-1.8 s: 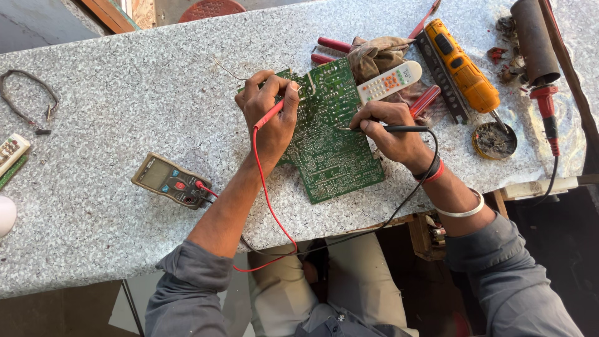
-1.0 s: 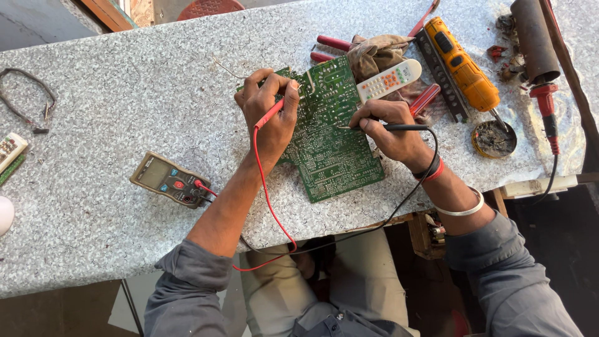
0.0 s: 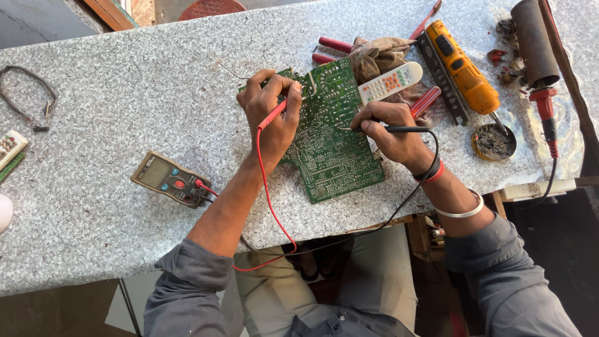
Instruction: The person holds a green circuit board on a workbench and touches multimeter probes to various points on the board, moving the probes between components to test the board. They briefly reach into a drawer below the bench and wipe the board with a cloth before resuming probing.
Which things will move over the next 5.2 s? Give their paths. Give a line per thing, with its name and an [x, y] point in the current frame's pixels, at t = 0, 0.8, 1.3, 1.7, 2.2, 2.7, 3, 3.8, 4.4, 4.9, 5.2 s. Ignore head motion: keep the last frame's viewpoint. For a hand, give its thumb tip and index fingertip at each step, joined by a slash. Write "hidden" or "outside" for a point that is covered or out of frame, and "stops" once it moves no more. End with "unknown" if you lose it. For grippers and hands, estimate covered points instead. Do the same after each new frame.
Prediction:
red multimeter probe: [272, 114] [275, 116] [280, 120] [280, 121] [309, 150] [282, 143] [283, 136] [287, 96] [306, 109] [314, 120] [314, 120]
black multimeter probe: [397, 129] [397, 130] [395, 130] [395, 130] [370, 133] [338, 128] [358, 128] [400, 117] [403, 120] [408, 122] [409, 123]
green circuit board: [323, 131] [323, 131] [323, 130] [322, 130] [316, 126] [304, 125] [308, 126] [321, 127] stops
left hand: [302, 86]/[296, 90] [304, 88]/[296, 91] [306, 91]/[299, 95] [305, 90]/[299, 95] [331, 129]/[336, 104] [309, 120]/[308, 105] [305, 114]/[299, 102] [319, 96]/[313, 87] [334, 111]/[330, 101] [341, 114]/[334, 105] [340, 117]/[333, 107]
right hand: [367, 125]/[358, 125] [365, 124]/[357, 125] [364, 125]/[356, 125] [361, 125]/[355, 126] [341, 129]/[357, 119] [324, 138]/[328, 123] [344, 122]/[337, 106] [370, 104]/[370, 100] [372, 106]/[372, 106] [379, 105]/[375, 105] [381, 106]/[376, 106]

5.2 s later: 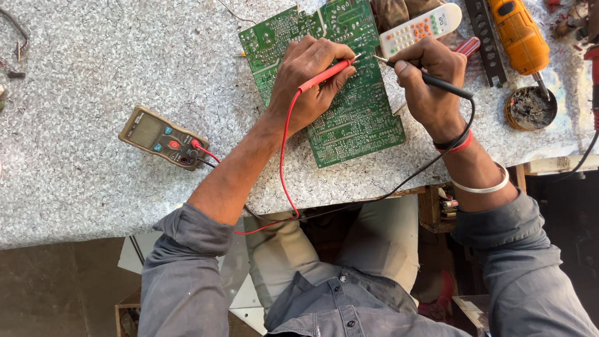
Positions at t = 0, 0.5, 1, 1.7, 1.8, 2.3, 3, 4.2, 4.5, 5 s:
red multimeter probe: [326, 75] [325, 74] [329, 80] [323, 76] [325, 80] [328, 90] [327, 91] [332, 90] [329, 92] [317, 93]
black multimeter probe: [434, 81] [433, 82] [442, 84] [418, 86] [413, 81] [372, 80] [367, 88] [369, 80] [365, 83] [352, 84]
left hand: [356, 71]/[349, 60] [356, 72]/[348, 61] [359, 75]/[351, 65] [355, 73]/[348, 64] [356, 76]/[350, 66] [354, 77]/[358, 43] [353, 74]/[356, 51] [364, 72]/[363, 42] [357, 75]/[358, 48] [353, 75]/[348, 46]
right hand: [404, 59]/[398, 59] [402, 61]/[396, 60] [410, 65]/[403, 67] [389, 71]/[394, 61] [387, 66]/[402, 56] [369, 85]/[364, 62] [378, 77]/[369, 48] [371, 70]/[363, 57] [368, 72]/[360, 62] [360, 73]/[350, 60]

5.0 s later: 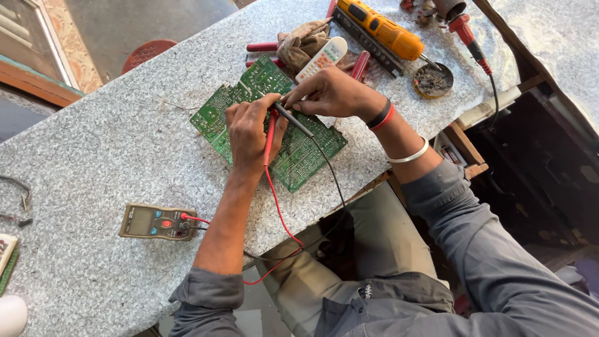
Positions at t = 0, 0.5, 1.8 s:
red multimeter probe: [270, 138] [259, 144] [310, 119]
black multimeter probe: [293, 120] [270, 113] [294, 117]
left hand: [291, 113]/[277, 95] [282, 108]/[274, 90] [306, 120]/[279, 101]
right hand: [297, 109]/[285, 103] [294, 112]/[282, 101] [296, 104]/[292, 87]

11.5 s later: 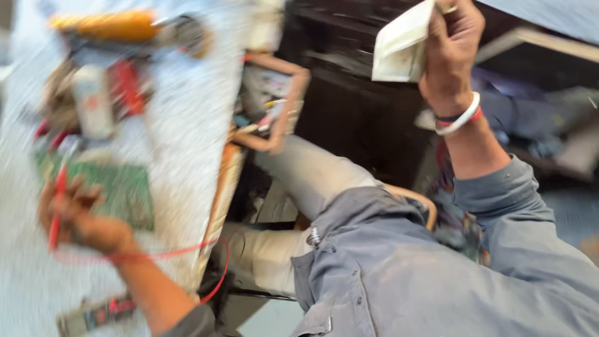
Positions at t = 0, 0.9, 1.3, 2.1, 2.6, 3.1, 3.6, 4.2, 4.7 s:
red multimeter probe: [58, 206] [41, 237] [39, 219] [56, 207] [51, 214] [43, 223] [48, 220] [58, 215] [83, 178]
black multimeter probe: hidden hidden [52, 228] [60, 214] [57, 217] [51, 224] [50, 224] [60, 220] [88, 189]
folded wad of banknotes: [404, 45] [71, 181] [45, 183] [68, 161] [76, 169] [73, 178] [77, 178] [76, 175] [76, 168]
left hand: [39, 203]/[38, 177] outside/[27, 213] [19, 198]/[7, 178] [46, 189]/[84, 192] [45, 192]/[65, 180] [37, 194]/[67, 190] [45, 189]/[66, 185] [53, 186]/[69, 181] [64, 173]/[51, 184]
right hand: [428, 6]/[424, 14] [4, 166]/[13, 174] outside [40, 121]/[44, 119] [44, 140]/[60, 138] [47, 170]/[41, 161] [43, 151]/[58, 139] [74, 173]/[54, 169] [86, 162]/[66, 163]

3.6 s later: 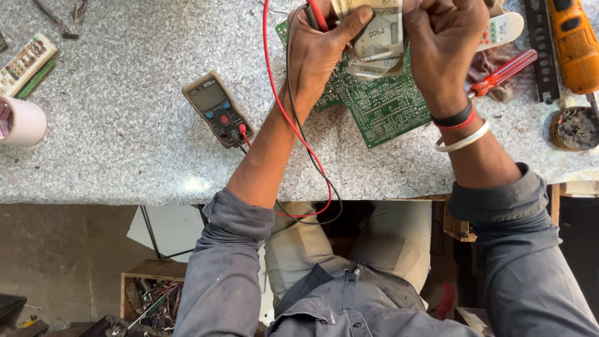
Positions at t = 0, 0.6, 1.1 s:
red multimeter probe: [316, 14] [318, 20] [370, 38]
black multimeter probe: [311, 18] [310, 23] [356, 46]
left hand: [367, 10]/[362, 23] [364, 13]/[361, 21] [378, 18]/[356, 3]
right hand: outside/[425, 5] [384, 31]/[385, 8] [386, 34]/[383, 13]

